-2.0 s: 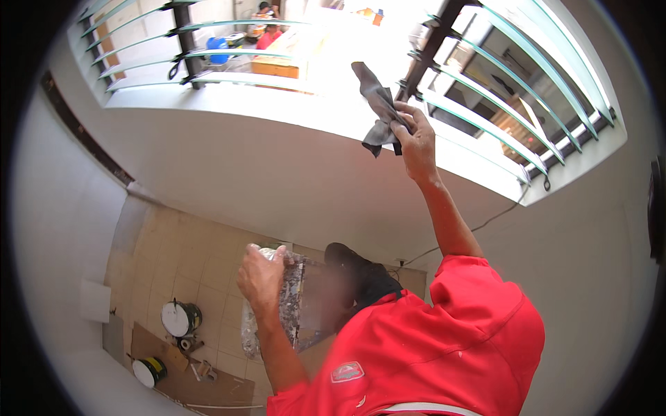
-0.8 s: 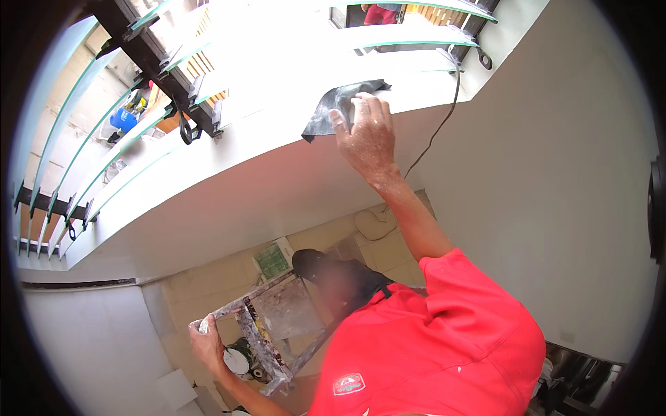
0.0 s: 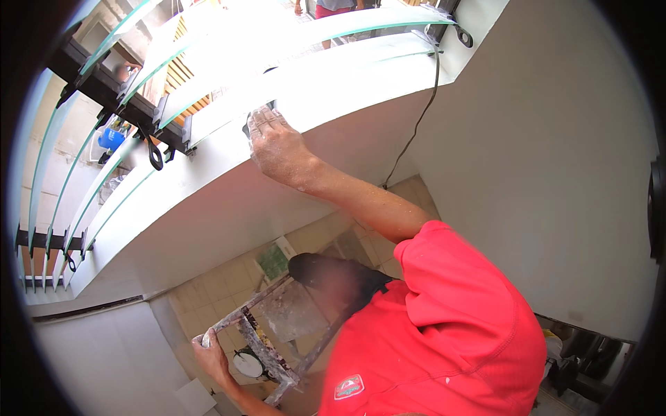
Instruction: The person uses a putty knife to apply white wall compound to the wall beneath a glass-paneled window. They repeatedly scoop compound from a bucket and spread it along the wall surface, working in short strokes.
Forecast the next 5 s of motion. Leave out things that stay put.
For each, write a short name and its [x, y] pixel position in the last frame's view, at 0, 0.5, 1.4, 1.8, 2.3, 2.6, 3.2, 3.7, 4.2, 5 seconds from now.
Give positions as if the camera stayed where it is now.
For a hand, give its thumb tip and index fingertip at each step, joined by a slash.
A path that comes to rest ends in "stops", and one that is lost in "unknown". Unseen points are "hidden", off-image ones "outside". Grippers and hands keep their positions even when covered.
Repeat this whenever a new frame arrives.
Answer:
dark gray sandpaper sheet: [258, 112] [283, 108] [364, 94] [362, 93] [355, 98] [371, 97] [383, 88] [388, 88] [402, 84] [312, 111]
paint-spattered metal stepladder: [279, 328] [280, 324] [309, 285] [309, 285] [309, 285] [285, 311] [273, 330] [275, 332] [277, 334] [286, 330]
left hand: [210, 329]/[203, 336] [208, 329]/[203, 337] [205, 345]/[199, 349] [206, 345]/[200, 351] [203, 341]/[197, 347] [208, 346]/[201, 350] [218, 344]/[209, 349] [226, 341]/[213, 345] [230, 339]/[215, 342] [226, 328]/[217, 337]
right hand: [262, 142]/[260, 116] [300, 128]/[297, 107] [366, 128]/[364, 118] [353, 116]/[361, 119] [352, 121]/[358, 120] [360, 121]/[366, 117] [376, 112]/[383, 100] [386, 108]/[392, 94] [399, 103]/[407, 89] [322, 132]/[317, 113]

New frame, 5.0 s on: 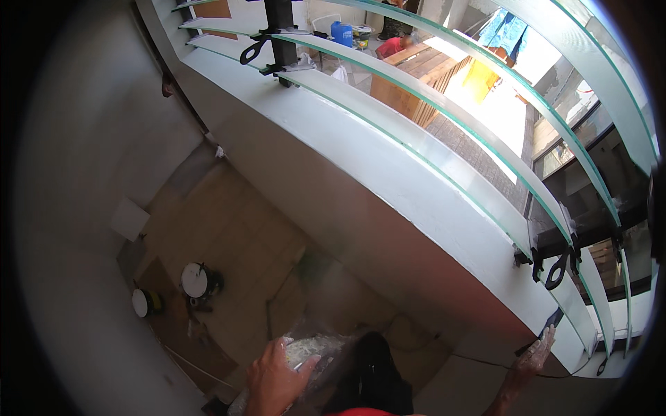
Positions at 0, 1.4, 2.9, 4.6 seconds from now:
dark gray sandpaper sheet: [549, 326] hidden hidden [335, 286]
paint-spattered metal stepladder: [307, 369] [299, 354] [303, 361] [283, 364]
left hand: [317, 362]/[287, 346] [311, 335]/[283, 319] [311, 334]/[282, 320] [312, 348]/[291, 337]

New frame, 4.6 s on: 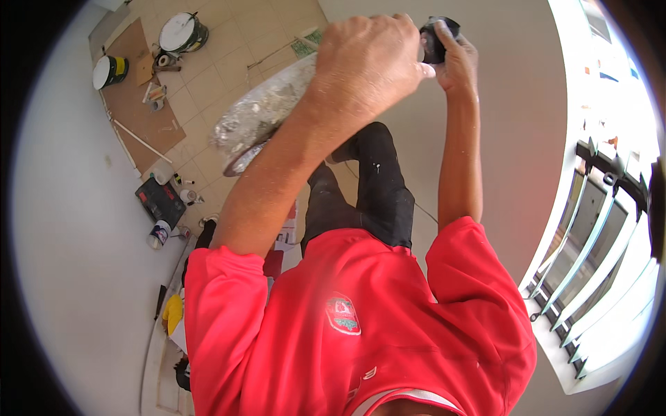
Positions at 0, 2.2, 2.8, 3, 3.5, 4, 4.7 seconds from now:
dark gray sandpaper sheet: [437, 40] [417, 77] [418, 93] [418, 82] [420, 73] [413, 79] [522, 233]
paint-spattered metal stepladder: [276, 114] [322, 124] [299, 91] [291, 91] [318, 110] [317, 102] [351, 130]
left hand: [419, 74]/[390, 47] [278, 120]/[272, 120] [243, 112]/[238, 106] [240, 99]/[235, 89] [266, 94]/[264, 88] [275, 121]/[245, 118] [364, 65]/[325, 31]
right hand: [439, 21]/[434, 20] [404, 66]/[390, 65] [413, 79]/[397, 66] [404, 67]/[405, 53] [407, 65]/[400, 55] [404, 70]/[392, 64] [500, 228]/[515, 232]

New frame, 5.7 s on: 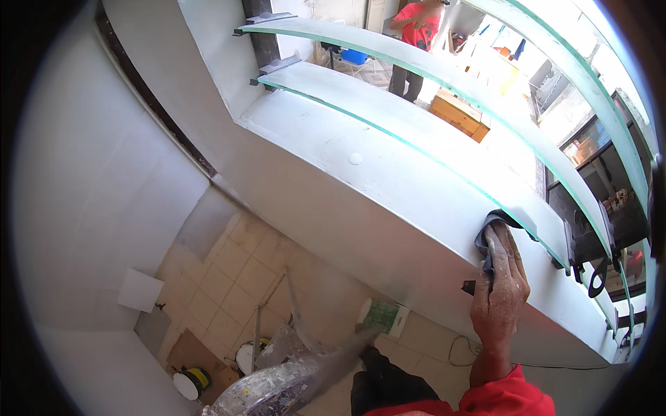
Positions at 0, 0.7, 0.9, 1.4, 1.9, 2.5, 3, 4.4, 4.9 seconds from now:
dark gray sandpaper sheet: [491, 234] [364, 150] [250, 105] [441, 222] [461, 236] [446, 227] [393, 200] hidden hidden
paint-spattered metal stepladder: [286, 380] [266, 415] outside [253, 392] [244, 302] [244, 302] [244, 396] [257, 396] [263, 395]
left hand: [245, 412]/[206, 410] [250, 400]/[210, 400] [249, 396]/[211, 397] [252, 403]/[212, 399] [242, 381]/[203, 378] [242, 376]/[204, 375] [253, 389]/[217, 388] stops
right hand: [487, 267]/[492, 231] [353, 168]/[374, 139] [244, 131]/[253, 104] [489, 250]/[487, 236] [472, 263]/[478, 256] [438, 254]/[467, 232] [417, 227]/[424, 220] unknown

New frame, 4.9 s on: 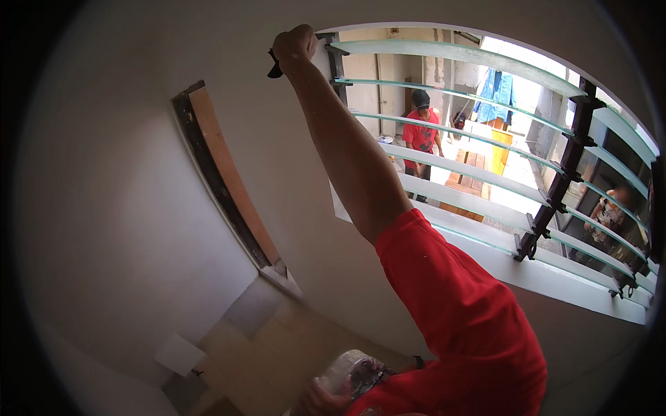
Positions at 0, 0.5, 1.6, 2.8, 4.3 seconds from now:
dark gray sandpaper sheet: [276, 64] [306, 36] [417, 27] [301, 150] [477, 390]
paint-spattered metal stepladder: [356, 376] [354, 378] [356, 380] [358, 382] [370, 393]
left hand: [348, 375]/[318, 383] [343, 375]/[312, 382] [341, 374]/[312, 379] [343, 372]/[311, 376] [325, 382]/[290, 378]
right hand: [288, 41]/[288, 44] [316, 31]/[319, 34] [452, 29]/[448, 20] [326, 130]/[312, 124] [488, 377]/[483, 384]

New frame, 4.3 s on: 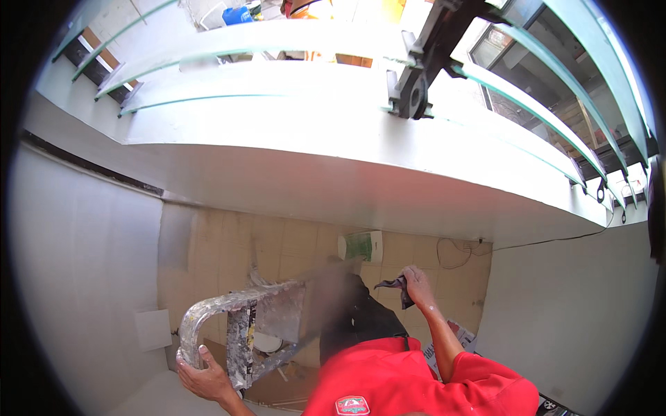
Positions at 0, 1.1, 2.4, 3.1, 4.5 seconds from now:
dark gray sandpaper sheet: [396, 288] [163, 325] [224, 52] [225, 37] [446, 195]
paint-spattered metal stepladder: [265, 324] [243, 334] [243, 334] [243, 334] hidden
frosted glass louver window panel: [239, 47] [231, 0] outside outside outside
frosted glass louver window panel: [541, 99] [541, 99] [541, 99] [541, 99] [518, 47]
left hand: [200, 346]/[173, 354] [166, 321]/[154, 321] [205, 30]/[201, 33] [215, 27]/[200, 13] [448, 184]/[448, 177]
right hand: [406, 270]/[403, 278] [396, 106]/[407, 88] [393, 109]/[412, 80] [403, 99]/[435, 68] [600, 179]/[588, 179]

